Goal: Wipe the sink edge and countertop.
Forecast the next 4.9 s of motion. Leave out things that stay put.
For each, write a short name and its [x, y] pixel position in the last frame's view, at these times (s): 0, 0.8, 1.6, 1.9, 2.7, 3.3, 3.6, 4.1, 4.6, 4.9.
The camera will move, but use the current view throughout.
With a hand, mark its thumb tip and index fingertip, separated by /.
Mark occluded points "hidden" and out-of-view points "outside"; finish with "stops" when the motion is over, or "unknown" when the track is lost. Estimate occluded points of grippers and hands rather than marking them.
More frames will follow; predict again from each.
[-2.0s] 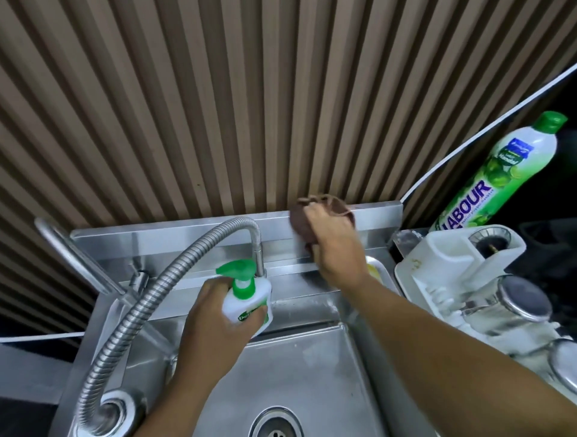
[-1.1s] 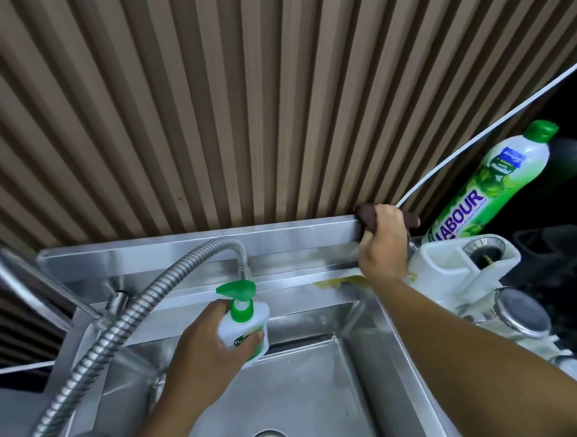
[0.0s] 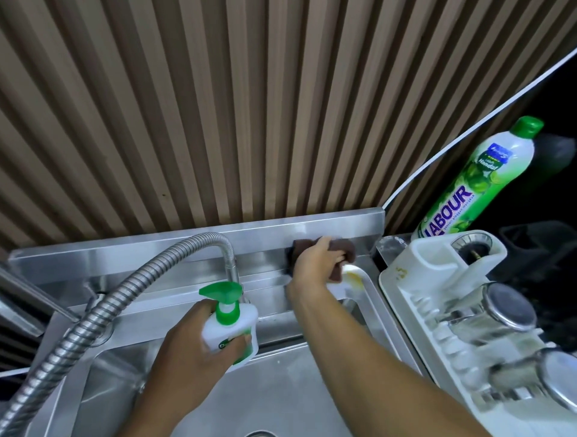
brown cleaning cloth: [323, 254] [276, 277] [295, 291] [339, 281] [332, 291] [360, 276] [353, 294] [360, 275] [356, 282] [359, 269]
right hand: [330, 238]/[340, 250] [260, 314]/[249, 280] [267, 325]/[266, 295] [309, 291]/[331, 269] [267, 329]/[325, 277] [343, 295]/[363, 260] [331, 320]/[346, 274] [339, 298]/[363, 258] [334, 304]/[357, 265] [344, 289]/[363, 255]

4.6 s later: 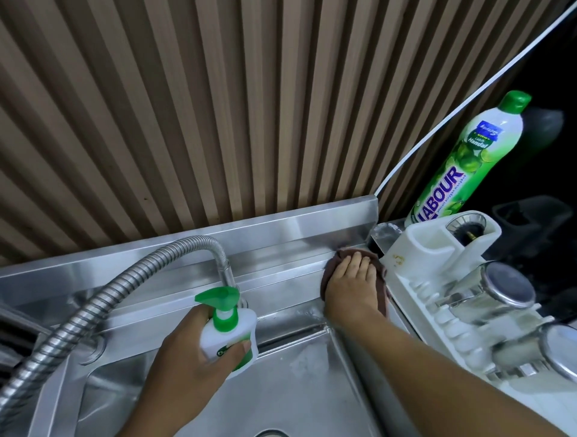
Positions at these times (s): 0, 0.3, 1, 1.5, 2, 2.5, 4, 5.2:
white Dettol soap bottle with green pump: [229, 335] [228, 335] [228, 336] [228, 336] [229, 336] [230, 336] [229, 335] [192, 346]
brown cleaning cloth: [353, 272] [356, 259] [280, 285] [351, 255] [285, 290] [356, 289] [355, 260] [279, 317]
left hand: [247, 350]/[233, 323] [245, 350]/[232, 320] [246, 348]/[230, 319] [245, 348]/[232, 318] [245, 347]/[231, 316] [245, 348]/[232, 320] [246, 346]/[229, 321] [214, 354]/[193, 331]
right hand: [333, 296]/[353, 255] [342, 280]/[359, 244] [268, 327]/[252, 282] [326, 254]/[359, 245] [262, 314]/[270, 291] [332, 307]/[355, 290] [336, 265]/[361, 248] [293, 295]/[292, 310]

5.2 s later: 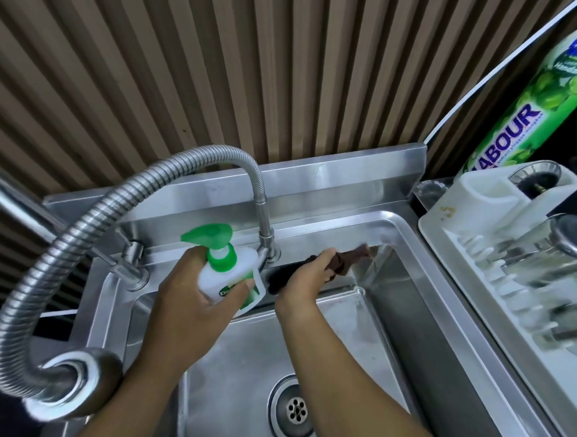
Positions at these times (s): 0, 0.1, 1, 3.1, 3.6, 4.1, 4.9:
white Dettol soap bottle with green pump: [230, 275] [226, 275] [249, 276] [264, 272] [330, 220] [323, 210] [320, 213]
brown cleaning cloth: [311, 268] [297, 274] [326, 272] [413, 219] [379, 222] [374, 242] [372, 240]
left hand: [250, 285]/[230, 261] [249, 283]/[226, 260] [265, 288]/[250, 262] [283, 284]/[266, 259] [342, 230]/[328, 205] [335, 224]/[316, 192] [326, 261]/[286, 229]
right hand: [327, 246]/[324, 264] [318, 236]/[287, 243] [337, 223]/[324, 241] [435, 203]/[424, 207] [362, 238]/[372, 221] [395, 249]/[388, 228] [390, 246]/[391, 229]

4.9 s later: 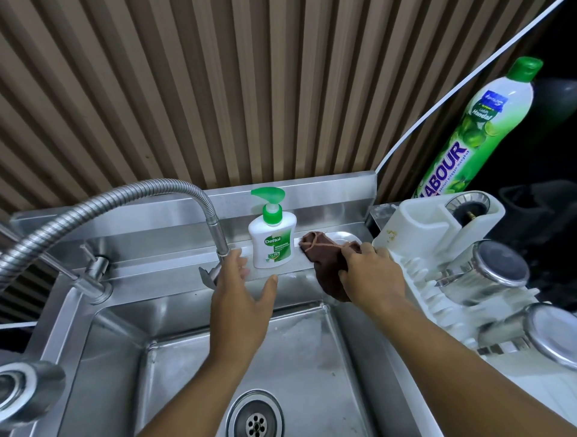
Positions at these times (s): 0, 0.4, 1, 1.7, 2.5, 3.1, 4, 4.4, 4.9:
brown cleaning cloth: [327, 259] [334, 263] [338, 266] [356, 279] [391, 365] outside outside outside outside
left hand: [276, 278]/[241, 248] [285, 249]/[262, 216] [311, 292]/[302, 275] [344, 283]/[348, 281] [373, 357]/[411, 366] outside outside outside outside
right hand: [342, 265]/[345, 249] [351, 268]/[359, 263] [357, 269]/[362, 271] [359, 305]/[358, 273] [403, 395]/[392, 363] outside outside outside outside

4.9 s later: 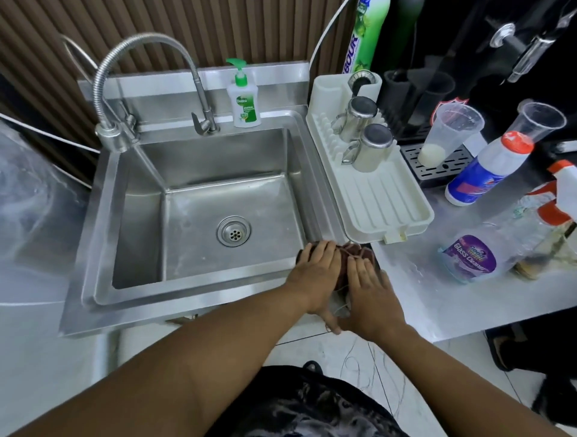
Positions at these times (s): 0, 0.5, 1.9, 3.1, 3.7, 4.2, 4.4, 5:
brown cleaning cloth: [345, 263] [278, 279] [192, 287] [211, 286] [92, 284] [93, 236] [97, 220] [98, 222]
left hand: [338, 333]/[337, 249] [260, 335]/[267, 265] [193, 332]/[184, 290] [209, 358]/[202, 276] [104, 354]/[90, 273] [110, 301]/[82, 229] [124, 274]/[86, 215] [119, 257]/[85, 221]
right hand: [329, 319]/[352, 254] [260, 336]/[283, 276] [173, 332]/[200, 273] [180, 362]/[233, 306] [55, 325]/[100, 283] [59, 261]/[104, 238] [63, 239]/[106, 221] [70, 246]/[105, 225]

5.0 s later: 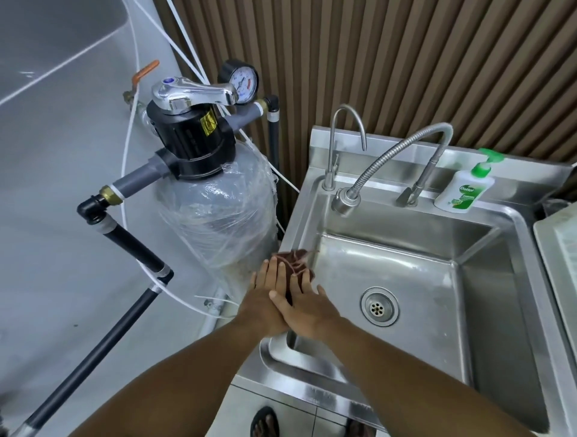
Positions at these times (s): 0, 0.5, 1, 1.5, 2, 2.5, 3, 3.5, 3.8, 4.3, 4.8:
brown cleaning cloth: [292, 269] [293, 313] [390, 273] [405, 264] [420, 258] [435, 232] [456, 237] [471, 237] [451, 253] [432, 234] [441, 231]
left hand: [296, 310]/[279, 262] [298, 320]/[284, 322] [391, 284]/[379, 272] [385, 244]/[386, 238] [412, 200]/[414, 223] [420, 177]/[421, 194] [461, 226]/[452, 198] [458, 224]/[476, 200] [446, 206]/[446, 208] [469, 186]/[478, 175] [443, 153]/[463, 162]
right hand: [273, 292]/[293, 272] [308, 332]/[287, 305] [403, 242]/[396, 262] [447, 235]/[418, 250] [441, 232]/[452, 209] [460, 196]/[475, 169] [472, 193]/[475, 185] [483, 194]/[481, 185] [477, 213]/[473, 211] [469, 242]/[450, 223] [501, 227]/[476, 227]

